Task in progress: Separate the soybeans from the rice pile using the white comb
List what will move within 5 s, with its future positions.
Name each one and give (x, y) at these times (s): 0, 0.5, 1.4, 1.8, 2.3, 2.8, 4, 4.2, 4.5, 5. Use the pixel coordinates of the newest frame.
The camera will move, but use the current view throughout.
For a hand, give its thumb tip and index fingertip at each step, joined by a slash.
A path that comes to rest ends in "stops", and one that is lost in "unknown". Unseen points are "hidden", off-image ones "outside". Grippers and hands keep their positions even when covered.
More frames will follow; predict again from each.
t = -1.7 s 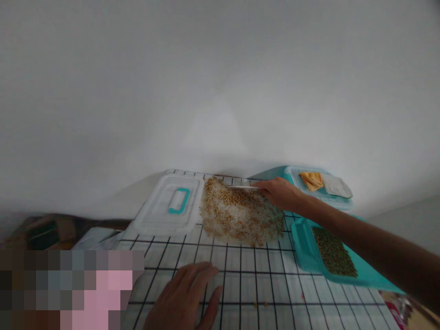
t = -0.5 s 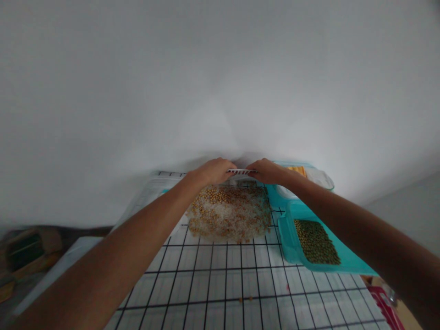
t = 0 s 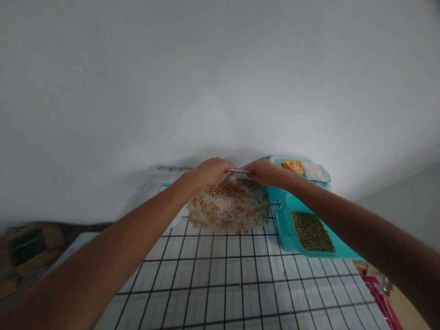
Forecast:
white comb: (239, 171) (239, 176) (239, 179) (238, 190) (240, 170) (240, 173) (223, 162) (210, 162) (204, 165) (209, 173)
left hand: (233, 174)/(236, 177) (232, 178)/(236, 182) (234, 181)/(238, 183) (232, 190)/(239, 191) (235, 171)/(237, 172) (234, 176)/(239, 176) (218, 165)/(223, 166) unknown
right hand: (250, 175)/(243, 177) (251, 179)/(249, 185) (251, 182)/(248, 187) (254, 194)/(244, 195) (252, 170)/(243, 172) (251, 176)/(244, 179) (236, 166)/(232, 169) (224, 165)/(223, 168) (217, 168)/(217, 172) (221, 175)/(215, 177)

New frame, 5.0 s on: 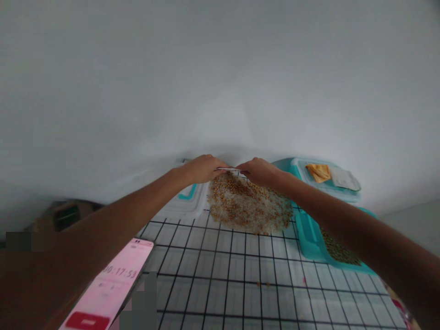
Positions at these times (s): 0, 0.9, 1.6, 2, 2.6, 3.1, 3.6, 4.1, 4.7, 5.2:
white comb: (231, 170) (235, 188) (217, 159) (215, 160) (217, 169) (224, 180) (230, 189) (232, 197) (258, 168) (260, 167)
clear lid with teal handle: (183, 196) (183, 196) (183, 196) (181, 191) (175, 190) (184, 191) stops
pile of rice and soybeans: (249, 204) (248, 210) (246, 207) (246, 207) (246, 207) (246, 209) (246, 210) (243, 213) (245, 210) (245, 210)
left hand: (225, 171)/(232, 172) (230, 191)/(237, 193) (213, 166)/(216, 155) (183, 177)/(185, 163) (171, 173)/(179, 163) (176, 173)/(180, 163) (181, 175)/(184, 164) (183, 175)/(188, 164) (204, 169)/(211, 165) (253, 170)/(258, 164)
right hand: (244, 172)/(236, 174) (252, 192)/(241, 191) (234, 160)/(228, 160) (226, 162)/(221, 160) (231, 172)/(224, 167) (243, 183)/(230, 180) (252, 191)/(237, 188) (257, 199)/(240, 196) (271, 170)/(265, 170) (275, 170)/(267, 167)

